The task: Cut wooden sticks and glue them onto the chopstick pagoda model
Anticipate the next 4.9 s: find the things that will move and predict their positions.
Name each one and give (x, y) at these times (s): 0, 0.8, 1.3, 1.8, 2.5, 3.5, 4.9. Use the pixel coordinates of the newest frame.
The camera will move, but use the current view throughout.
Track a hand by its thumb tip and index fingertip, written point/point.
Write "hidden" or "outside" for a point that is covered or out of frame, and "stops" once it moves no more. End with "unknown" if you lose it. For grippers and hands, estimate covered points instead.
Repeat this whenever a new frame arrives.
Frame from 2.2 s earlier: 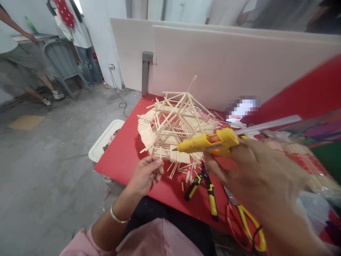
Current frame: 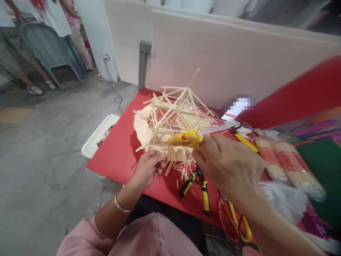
yellow hot glue gun: (187, 139) (187, 139) (189, 140) (187, 145) (202, 146) (199, 147) (205, 149)
left hand: (166, 153)/(163, 159) (165, 154)/(162, 159) (166, 153)/(163, 158) (165, 153)/(162, 158) (168, 150)/(163, 159) (168, 150)/(163, 161) (146, 165)/(150, 167)
right hand: (197, 144)/(201, 136) (198, 144)/(201, 139) (201, 145)/(203, 141) (197, 149)/(200, 145) (207, 153)/(218, 149) (202, 151)/(216, 146) (205, 159)/(216, 150)

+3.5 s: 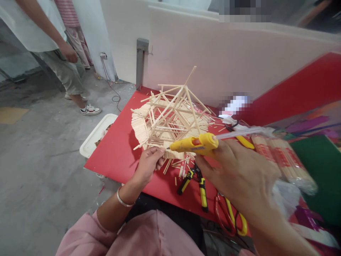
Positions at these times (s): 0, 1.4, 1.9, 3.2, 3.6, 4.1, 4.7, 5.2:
yellow hot glue gun: (196, 144) (202, 146) (211, 154) (187, 147) (187, 147) (186, 140) (182, 137) (180, 136)
short wooden stick: hidden hidden hidden hidden (149, 164) (151, 159) (155, 152) (156, 149)
left hand: (165, 148)/(161, 158) (145, 163)/(148, 165) (151, 164)/(152, 168) (155, 160)/(157, 164) (151, 167)/(154, 167) (154, 162)/(151, 160) (157, 155)/(153, 159) (159, 155)/(155, 156)
right hand: (199, 148)/(212, 142) (202, 156)/(212, 146) (211, 164)/(224, 159) (203, 158)/(203, 142) (203, 157)/(204, 142) (196, 151)/(204, 138) (197, 147)/(198, 134) (194, 144)/(197, 133)

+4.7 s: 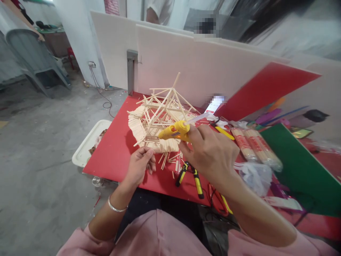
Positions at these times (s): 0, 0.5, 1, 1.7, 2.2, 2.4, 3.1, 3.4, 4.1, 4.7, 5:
yellow hot glue gun: (175, 131) (173, 130) (173, 130) (174, 130) (174, 130) (174, 130) (174, 130) (175, 134) (175, 137) (184, 135) (174, 136)
right hand: (188, 137)/(188, 126) (186, 136)/(186, 126) (185, 135)/(185, 125) (186, 135)/(186, 126) (186, 135)/(186, 126) (186, 135)/(186, 127) (187, 135)/(186, 126) (186, 139)/(187, 130) (187, 141)/(186, 132) (191, 141)/(196, 132) (185, 140)/(186, 131)

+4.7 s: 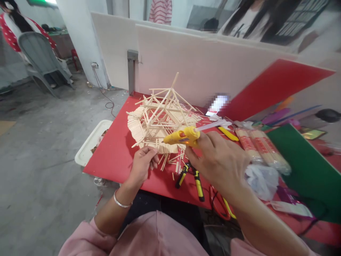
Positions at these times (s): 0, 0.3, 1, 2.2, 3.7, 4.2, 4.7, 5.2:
yellow hot glue gun: (183, 137) (173, 137) (172, 138) (183, 136) (183, 138) (186, 141) (188, 141) (186, 139)
short wooden stick: hidden hidden hidden (135, 161) (135, 161) (131, 158) (136, 160) (143, 161)
left hand: (158, 148)/(155, 154) (155, 149)/(152, 156) (155, 149)/(152, 156) (156, 145)/(157, 155) (158, 142)/(156, 153) (137, 156)/(136, 163) (133, 163)/(134, 164) (144, 160)/(139, 162)
right hand: (189, 143)/(194, 133) (184, 142)/(184, 132) (185, 143)/(184, 132) (192, 142)/(195, 133) (191, 143)/(195, 135) (192, 147)/(198, 138) (192, 148)/(200, 138) (190, 147)/(197, 137)

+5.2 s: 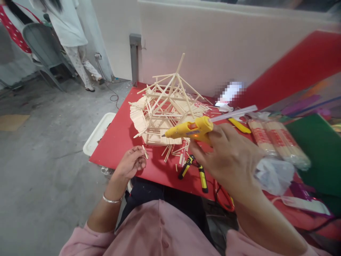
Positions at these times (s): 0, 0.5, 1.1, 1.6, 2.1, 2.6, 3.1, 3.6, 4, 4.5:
yellow hot glue gun: (191, 129) (192, 129) (195, 126) (177, 123) (177, 122) (177, 122) (176, 122) (177, 123) (177, 123) (177, 126)
short wooden stick: (145, 151) (147, 153) (156, 148) (155, 140) stops
left hand: (146, 151)/(142, 153) (150, 153)/(146, 155) (158, 149)/(153, 148) (157, 140)/(153, 143) stops
right hand: (194, 137)/(203, 127) (192, 139)/(205, 129) (197, 135)/(208, 127) (190, 128)/(189, 117) (189, 128)/(189, 116) (189, 128)/(188, 117) (189, 128)/(188, 117) (189, 128)/(188, 117) (190, 128)/(188, 118) (190, 131)/(189, 122)

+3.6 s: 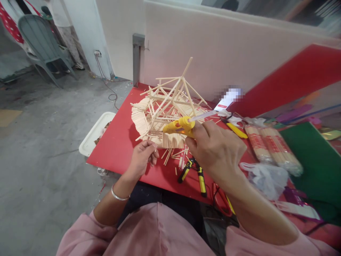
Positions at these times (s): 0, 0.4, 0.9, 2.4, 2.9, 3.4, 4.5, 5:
yellow hot glue gun: (180, 127) (180, 127) (181, 131) (191, 131) (191, 132) (190, 132) stops
left hand: (158, 144)/(154, 148) (158, 144)/(154, 148) (158, 144)/(154, 148) (163, 139)/(159, 145) (165, 138)/(160, 144) (162, 141)/(158, 147) stops
right hand: (193, 132)/(192, 122) (194, 133)/(192, 123) (194, 136)/(192, 127) (196, 138)/(207, 127) (197, 139)/(205, 129) (196, 139)/(204, 130) stops

